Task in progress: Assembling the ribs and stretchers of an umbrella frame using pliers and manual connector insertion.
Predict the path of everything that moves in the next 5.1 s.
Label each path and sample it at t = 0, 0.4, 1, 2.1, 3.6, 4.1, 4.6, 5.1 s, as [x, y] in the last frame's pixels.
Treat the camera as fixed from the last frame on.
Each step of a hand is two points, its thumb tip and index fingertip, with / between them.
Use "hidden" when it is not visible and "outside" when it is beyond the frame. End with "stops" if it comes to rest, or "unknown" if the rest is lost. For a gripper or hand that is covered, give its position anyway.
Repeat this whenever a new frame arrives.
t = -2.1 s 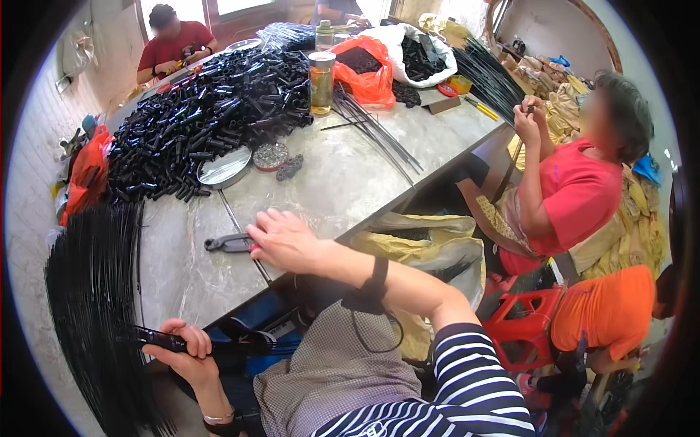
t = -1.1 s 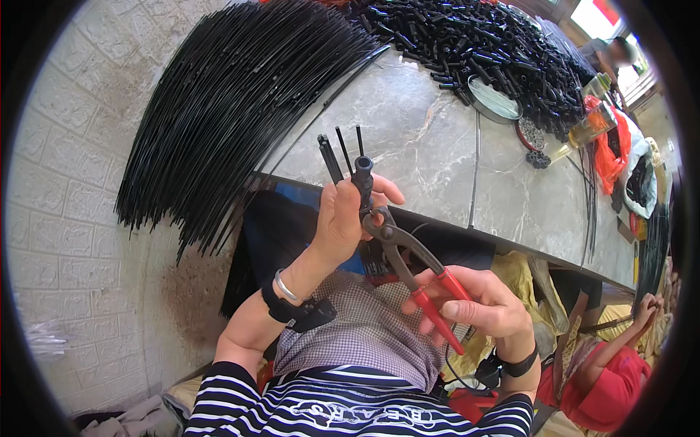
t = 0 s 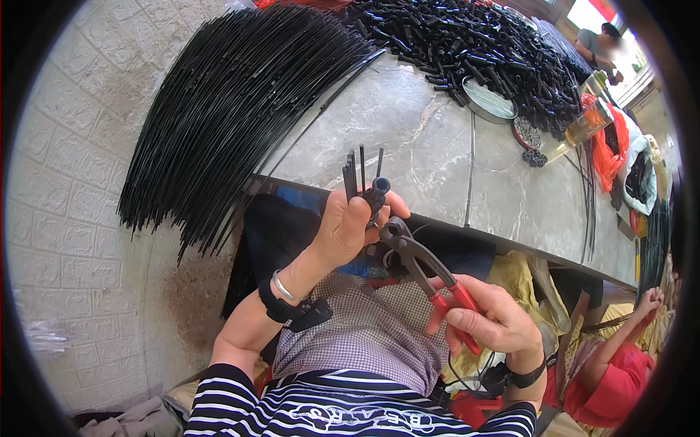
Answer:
red-handled pincer pliers: [429, 275] [417, 267] [493, 202] [511, 213] stops
black umbrella rib assembly: [366, 213] [368, 208] [343, 187] [335, 232] [322, 278] [444, 254] [504, 270] [447, 309]
left hand: [352, 202]/[399, 212] [355, 187]/[402, 218] [329, 182]/[379, 176] [296, 198]/[339, 205] [60, 263]/[84, 280] [157, 226]/[180, 246] [422, 287]/[424, 286] [529, 256]/[556, 167]
right hand: [450, 314]/[430, 288] [430, 313]/[425, 297] [490, 241]/[500, 212] outside [343, 339]/[355, 259] [521, 272]/[507, 264] [494, 260]/[478, 268] [438, 303]/[418, 314]

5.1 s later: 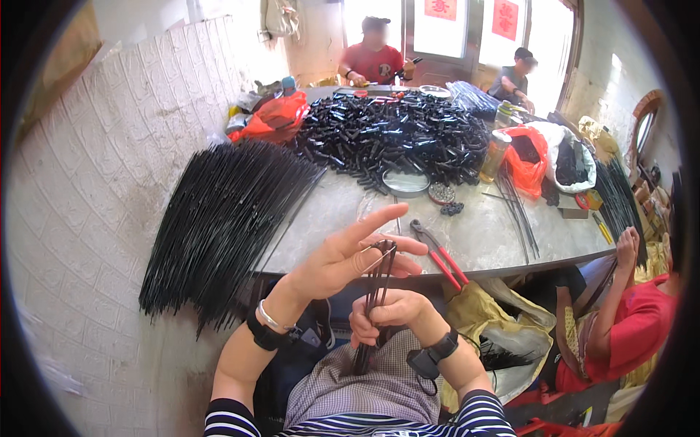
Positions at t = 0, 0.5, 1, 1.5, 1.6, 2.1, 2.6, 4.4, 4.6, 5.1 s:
black umbrella rib assembly: [373, 308] [377, 287] [372, 284] [367, 288] [367, 284] [364, 294] [367, 302] [365, 285] [360, 281] [359, 282]
left hand: [379, 252]/[404, 209] [381, 250]/[395, 219] [377, 235]/[382, 206] [367, 237]/[372, 205] [368, 231]/[373, 201] [350, 202]/[350, 186] [342, 196]/[345, 186] [347, 211]/[350, 207] stops
right hand: [375, 314]/[371, 331] [384, 292]/[380, 312] [371, 279]/[376, 267] [374, 279]/[373, 273] [376, 275]/[376, 268] [406, 248]/[402, 242] [404, 230]/[406, 230] [368, 255]/[368, 261] [361, 252]/[364, 258] [360, 253]/[364, 259]

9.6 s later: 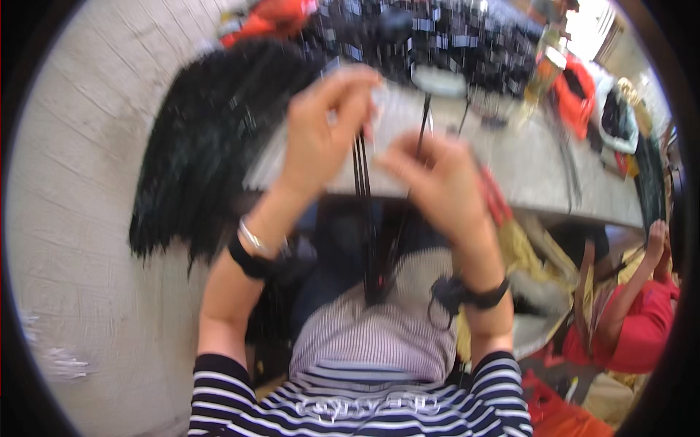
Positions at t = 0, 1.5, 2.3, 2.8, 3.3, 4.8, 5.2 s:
left hand: [360, 93]/[373, 84] [360, 102]/[365, 99] [374, 106]/[382, 98] [366, 105]/[374, 102] [376, 108]/[382, 108] [389, 112]/[392, 95] [391, 126]/[397, 90]
right hand: [381, 160]/[394, 162] [379, 144]/[386, 150] [383, 146]/[393, 153] [475, 133]/[475, 123] [411, 153]/[406, 150] [394, 155]/[403, 157] [400, 160]/[407, 148]

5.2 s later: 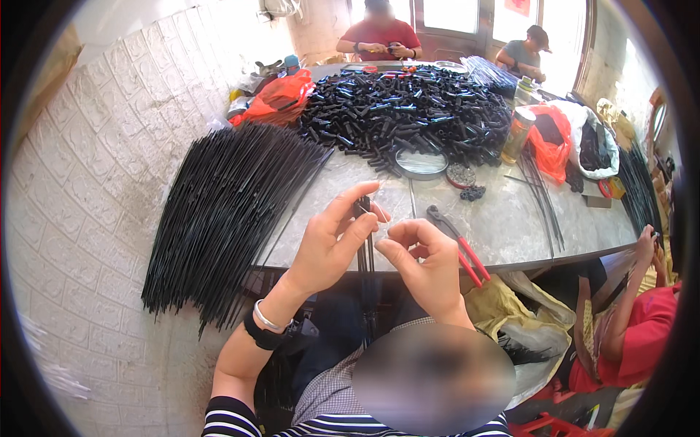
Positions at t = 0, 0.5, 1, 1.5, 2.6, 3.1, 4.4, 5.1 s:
black umbrella rib assembly: [367, 279] [377, 293] [382, 298] [375, 290] [374, 319] [382, 294] [372, 270] [370, 276]
left hand: [370, 218]/[375, 186] [379, 234]/[391, 199] [379, 242]/[387, 220] [376, 231]/[389, 204] [376, 259]/[386, 236] [381, 242]/[394, 224] [360, 243]/[363, 221] [353, 239]/[357, 221]
right hand: [379, 244]/[386, 233] [385, 254]/[385, 242] [393, 264]/[392, 250] [382, 253]/[383, 236] [382, 276]/[376, 265] [392, 264]/[385, 255] [474, 201]/[476, 193] [491, 218]/[485, 207]

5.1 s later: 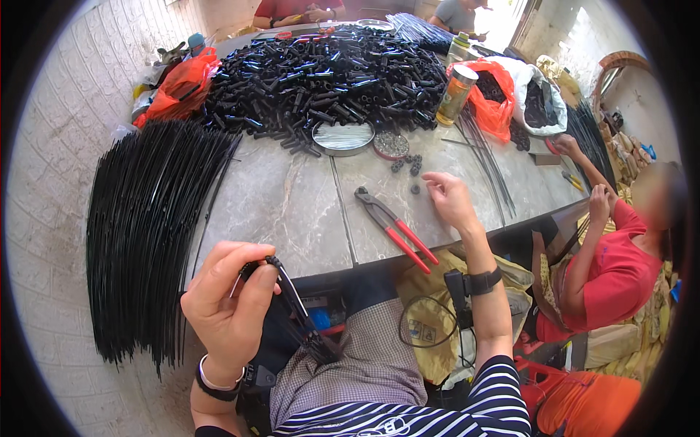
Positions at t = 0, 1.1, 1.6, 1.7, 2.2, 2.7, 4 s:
black umbrella rib assembly: [297, 311] [294, 321] [299, 316] [304, 312] [290, 323] [288, 332] [298, 335]
small black round notched connector: [415, 189] [415, 189] [378, 202] [338, 249] [277, 251] [271, 250] [271, 275]
left hand: [267, 268]/[266, 246] [264, 276]/[263, 255] [296, 264]/[293, 241] [300, 256]/[297, 232] [289, 266]/[286, 223] [269, 261]/[274, 224] [274, 288]/[285, 252]
right hand: [431, 188]/[423, 176] [418, 197]/[406, 189] [387, 218]/[376, 195] [352, 256]/[344, 224] [302, 262]/[298, 241] [295, 275]/[280, 245] [295, 290]/[295, 269]

